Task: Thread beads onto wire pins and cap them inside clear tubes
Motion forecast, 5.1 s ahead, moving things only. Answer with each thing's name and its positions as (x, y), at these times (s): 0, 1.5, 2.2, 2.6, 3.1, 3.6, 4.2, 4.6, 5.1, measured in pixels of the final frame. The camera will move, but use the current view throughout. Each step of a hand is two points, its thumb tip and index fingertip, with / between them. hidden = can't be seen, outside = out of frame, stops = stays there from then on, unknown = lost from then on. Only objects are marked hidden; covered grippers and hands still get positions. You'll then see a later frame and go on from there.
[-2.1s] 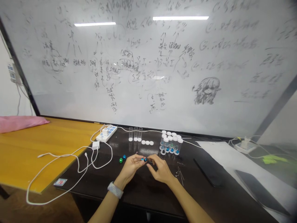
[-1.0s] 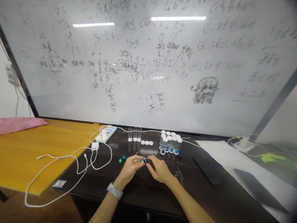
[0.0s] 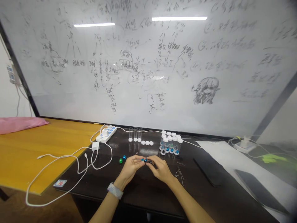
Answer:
blue bead on a wire pin: (145, 160) (146, 161) (145, 161) (146, 161) (144, 162) (143, 161) (151, 165) (150, 165) (152, 156)
clear plastic tube: (130, 134) (130, 134) (130, 134) (130, 134) (130, 134) (130, 134) (130, 134) (130, 135) (136, 141)
left hand: (145, 163)/(143, 159) (145, 163)/(144, 159) (145, 163)/(144, 159) (145, 163)/(144, 159) (145, 163)/(144, 160) (144, 159)/(145, 155) (143, 156)/(143, 156) (134, 134)/(129, 130) (138, 143)/(136, 139)
right hand: (149, 164)/(147, 160) (149, 164)/(147, 160) (150, 163)/(148, 163) (149, 165)/(147, 162) (147, 164)/(145, 165) (150, 158)/(148, 162) (152, 156)/(151, 156) (154, 154)/(152, 154) (160, 149)/(160, 150)

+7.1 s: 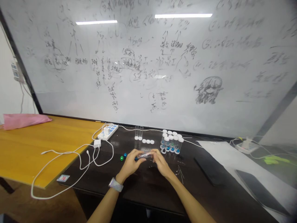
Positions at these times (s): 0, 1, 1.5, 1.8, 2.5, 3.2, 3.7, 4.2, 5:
blue bead on a wire pin: hidden hidden hidden hidden hidden hidden hidden (152, 157) (170, 151)
clear plastic tube: (145, 155) (145, 158) (138, 158) (138, 158) (143, 155) (144, 156) (145, 156) (155, 151) (171, 148)
white tube cap: (152, 142) (152, 142) (152, 142) (152, 142) (150, 151) (151, 151) (151, 151) (162, 143) (173, 141)
left hand: (144, 159)/(145, 154) (145, 163)/(146, 157) (143, 158)/(141, 154) (144, 161)/(141, 156) (144, 160)/(143, 153) (144, 159)/(145, 152) (147, 159)/(148, 156) (143, 154)/(142, 147) (123, 161)/(123, 158)
right hand: (155, 152)/(148, 154) (152, 156)/(153, 154) (167, 147)/(166, 146) (153, 153)/(153, 145) (150, 153)/(150, 149) (151, 154)/(149, 150) (151, 153)/(148, 152) (160, 146)/(161, 141) (171, 142)/(174, 138)

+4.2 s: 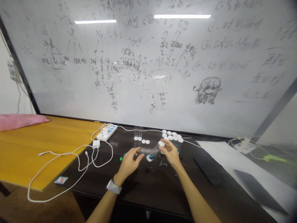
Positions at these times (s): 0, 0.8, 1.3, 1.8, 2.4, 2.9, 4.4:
blue bead on a wire pin: (151, 157) (169, 151) stops
clear plastic tube: (155, 152) (170, 148) stops
white tube cap: (161, 144) (173, 141) stops
green bead: (121, 159) (121, 159) (127, 151) (137, 162) (139, 160) (140, 160) (146, 161)
thin wire pin: hidden hidden hidden (180, 175) (176, 173) (170, 170) (148, 158)
left hand: (142, 155)/(142, 148) (122, 162)/(123, 158) (131, 152)/(129, 152) (140, 164)/(139, 162) (141, 162)/(142, 158) (143, 163)/(143, 159) (148, 165)/(147, 161)
right hand: (160, 147)/(160, 141) (171, 142)/(173, 138) (172, 142)/(174, 137) (180, 175)/(182, 177) (184, 178)/(184, 180) (176, 170)/(177, 172) (149, 154)/(148, 155)

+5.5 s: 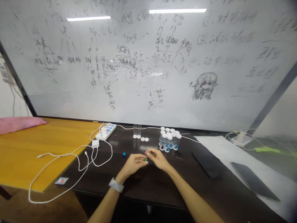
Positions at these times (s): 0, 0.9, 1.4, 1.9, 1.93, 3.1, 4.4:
green bead: (146, 159) (141, 156) (142, 156) stops
thin wire pin: (147, 156) (141, 150) (142, 149) (144, 154) (144, 154) (144, 152) (143, 150)
left hand: (149, 163)/(148, 158) (144, 157)/(142, 153) (145, 159)/(143, 154) (146, 160)/(145, 155) stops
right hand: (147, 153)/(146, 155) (152, 162)/(151, 164) (149, 159)/(149, 161) (146, 155)/(145, 158) (146, 155)/(145, 158) (145, 155)/(144, 157) (153, 159)/(151, 159)

